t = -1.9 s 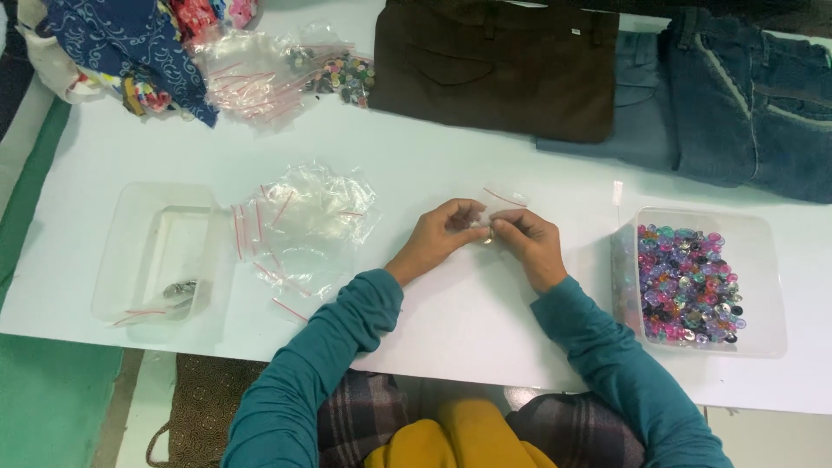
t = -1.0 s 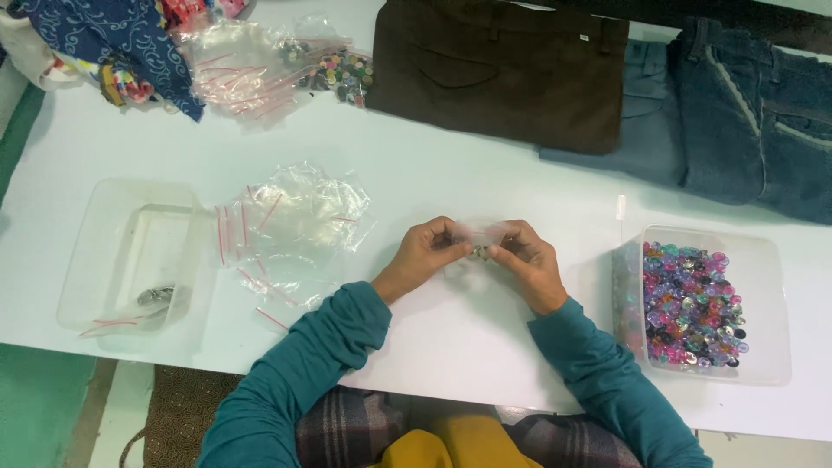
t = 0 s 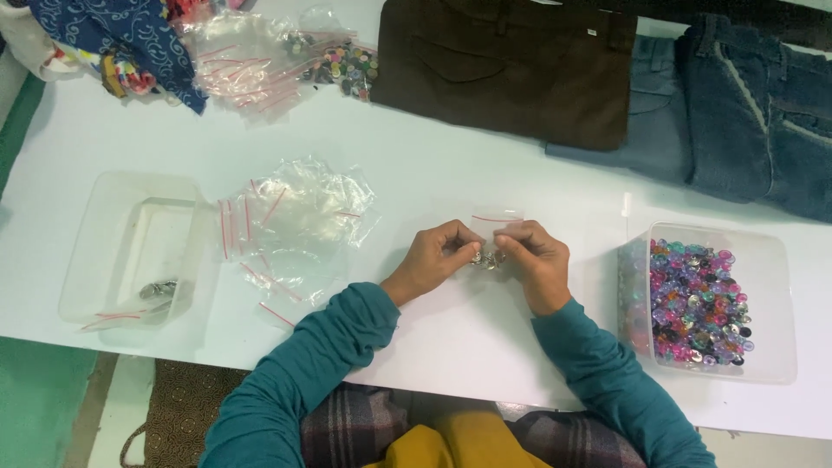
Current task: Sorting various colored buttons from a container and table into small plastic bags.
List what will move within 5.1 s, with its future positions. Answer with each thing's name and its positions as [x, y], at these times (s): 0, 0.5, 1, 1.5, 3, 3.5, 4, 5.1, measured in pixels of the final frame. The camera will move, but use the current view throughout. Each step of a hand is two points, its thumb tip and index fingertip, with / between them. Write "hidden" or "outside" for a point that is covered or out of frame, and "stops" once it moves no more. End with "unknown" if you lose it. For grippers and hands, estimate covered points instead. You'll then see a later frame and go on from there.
right hand: [496, 239]/[496, 238] [479, 243]/[478, 238] [502, 233]/[500, 233] [477, 251]/[482, 243] [488, 247]/[487, 239] [497, 242]/[496, 236] [494, 246]/[491, 238] [473, 257]/[472, 246]

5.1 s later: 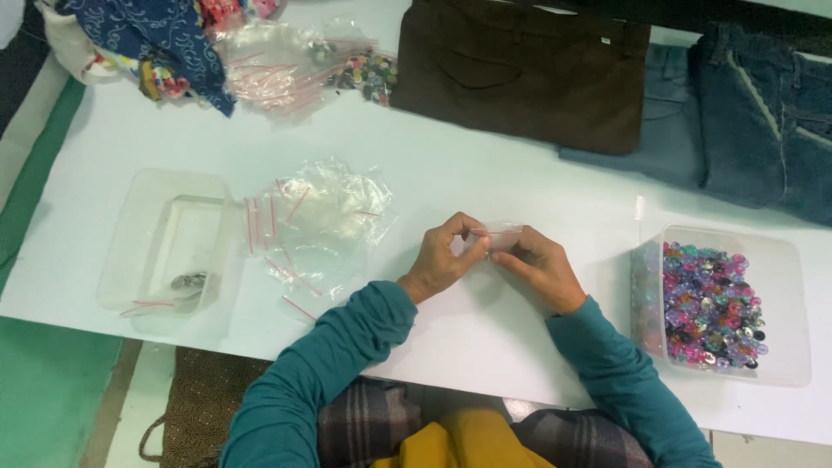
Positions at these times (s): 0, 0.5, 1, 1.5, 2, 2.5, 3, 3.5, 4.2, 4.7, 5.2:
small zip bag of dark buttons: [494, 243] [481, 231] [296, 259] [196, 272] [204, 285] stops
left hand: [487, 240]/[482, 238] [470, 235]/[470, 225] [177, 311]/[158, 278] [217, 321]/[196, 289] [199, 328]/[114, 269] [191, 332]/[97, 282] [499, 319]/[520, 279] [686, 319]/[690, 288] [665, 307]/[675, 293] [665, 311]/[682, 279] [703, 325]/[722, 281]
right hand: [488, 255]/[487, 245] [489, 235]/[483, 228] [298, 254]/[298, 256] [189, 266]/[183, 259] [195, 282]/[190, 269] [220, 298]/[201, 275] [583, 259]/[569, 235] [757, 304]/[760, 279] [711, 344]/[710, 303] [774, 332]/[768, 294] [745, 325]/[741, 286]

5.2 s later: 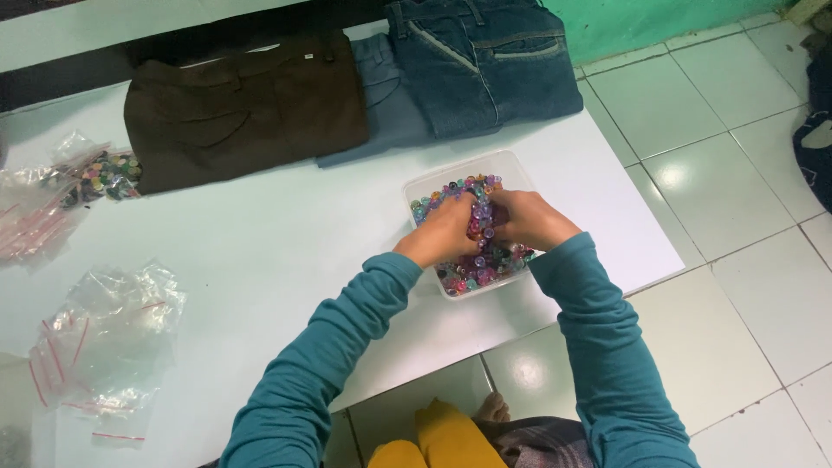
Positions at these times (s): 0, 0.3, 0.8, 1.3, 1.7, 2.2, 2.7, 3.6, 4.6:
dark gray button: hidden hidden hidden hidden hidden hidden hidden [358, 238] [320, 272]
dark gray button: hidden hidden hidden hidden hidden hidden [473, 187] [392, 210] [332, 265]
left hand: [469, 247]/[470, 204] [465, 226]/[469, 182] [448, 242]/[467, 208] [467, 221]/[465, 217] [469, 213]/[464, 211] [443, 213]/[439, 212] [467, 211]/[458, 208] [369, 245]/[374, 234] [323, 276]/[327, 242]
right hand: [496, 230]/[486, 200] [501, 206]/[482, 177] [507, 217]/[487, 214] [495, 215]/[479, 211] [504, 217]/[493, 219] [460, 213]/[458, 206] [479, 188]/[486, 185] [406, 219]/[397, 201] [343, 270]/[336, 263]

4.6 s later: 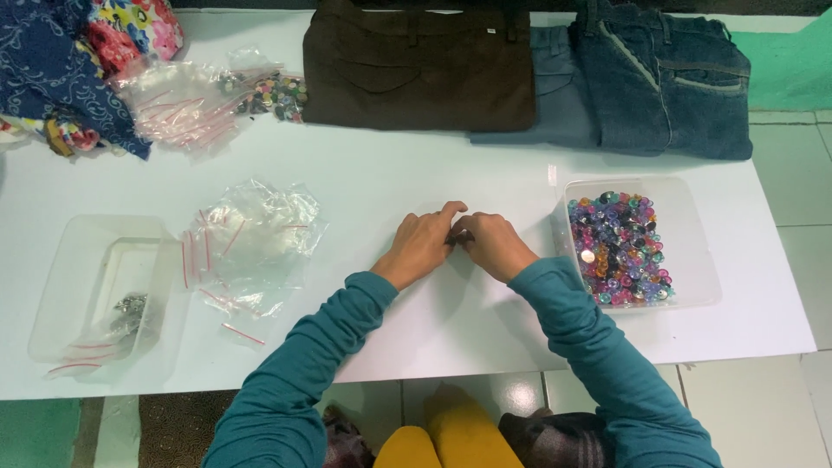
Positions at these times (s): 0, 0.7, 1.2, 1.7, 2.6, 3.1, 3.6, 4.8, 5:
dark gray button: hidden hidden hidden hidden [620, 208] [612, 207] [612, 208] [475, 244] [458, 257]
round black button: hidden hidden hidden hidden hidden hidden hidden [484, 240] [470, 252]
left hand: [445, 243]/[461, 212] [554, 213]/[572, 196] [605, 209]/[609, 212] [624, 203]/[622, 210] [616, 209]/[618, 207] [606, 209]/[609, 204] [607, 209]/[610, 205] [472, 246]/[474, 242] [458, 257]/[458, 251]
right hand: [466, 244]/[458, 235] [623, 203]/[608, 193] [638, 231]/[627, 219] [668, 220]/[666, 208] [640, 211]/[632, 199] [641, 224]/[634, 217] [632, 210]/[630, 197] [493, 243]/[482, 233] [482, 253]/[472, 245]

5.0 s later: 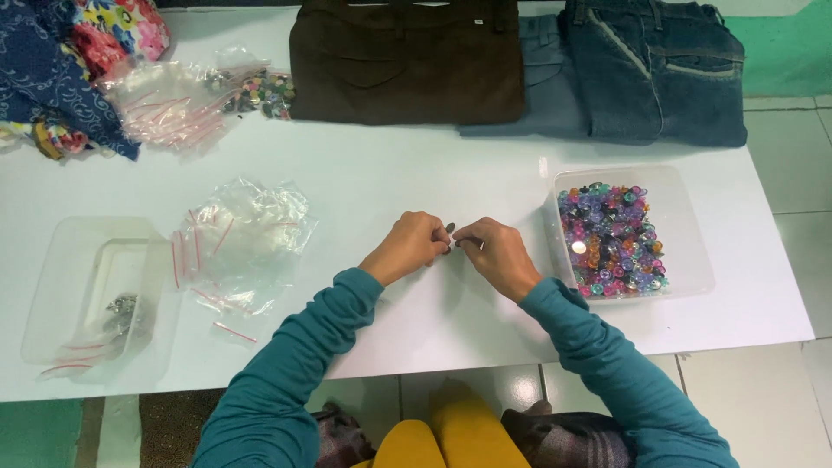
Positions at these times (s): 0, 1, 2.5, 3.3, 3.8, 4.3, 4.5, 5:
round black button: hidden hidden hidden [613, 220] [545, 220] [444, 257] [439, 258] [436, 255]
round black button: hidden hidden hidden [633, 221] [565, 221] [455, 245] [454, 250] [452, 250]
left hand: [444, 248]/[445, 243] [491, 225]/[492, 216] [589, 205]/[587, 204] [617, 221]/[620, 214] [543, 224]/[572, 196] [438, 263]/[453, 237] [432, 262]/[447, 238] [439, 260]/[450, 230]
right hand: [468, 244]/[458, 237] [539, 222]/[531, 214] [629, 219]/[630, 219] [620, 224]/[625, 202] [562, 230]/[561, 216] [471, 255]/[463, 247] [463, 254]/[455, 247] [464, 251]/[456, 243]

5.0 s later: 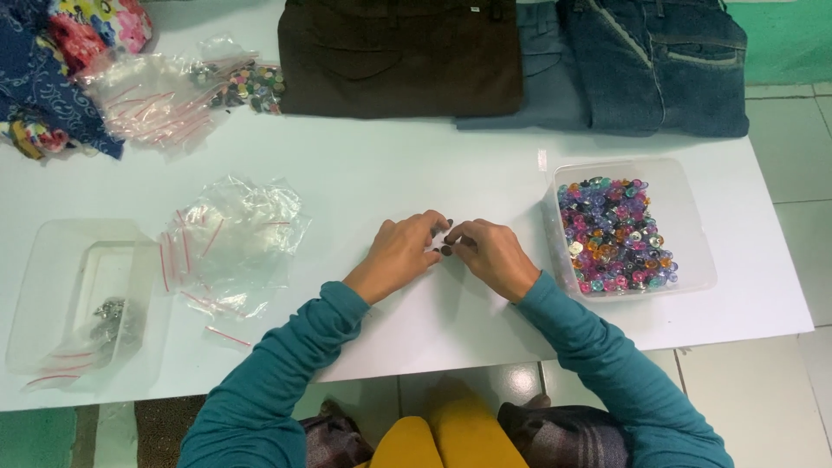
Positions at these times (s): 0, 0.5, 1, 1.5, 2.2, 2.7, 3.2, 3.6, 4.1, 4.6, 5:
dark olive button: hidden hidden hidden hidden [617, 185] [615, 180] [616, 180] [588, 179] [460, 244] [436, 267] [436, 271]
dark olive button: hidden hidden hidden hidden hidden hidden hidden [605, 195] [495, 241] [446, 262] [448, 263]
left hand: [433, 257]/[444, 226] [554, 213]/[566, 199] [577, 206]/[583, 206] [589, 205]/[583, 205] [617, 187]/[611, 183] [605, 180]/[614, 170] [607, 183]/[616, 173] [576, 178]/[586, 171] [455, 249]/[456, 241] [432, 266]/[432, 262] [453, 254]/[450, 247]
right hand: [459, 248]/[450, 239] [581, 202]/[576, 194] [617, 220]/[605, 203] [603, 217]/[604, 209] [632, 209]/[626, 198] [605, 251]/[603, 240] [580, 216]/[583, 207] [597, 203]/[599, 196] [497, 248]/[490, 232] [456, 268]/[446, 262] [481, 250]/[472, 246]

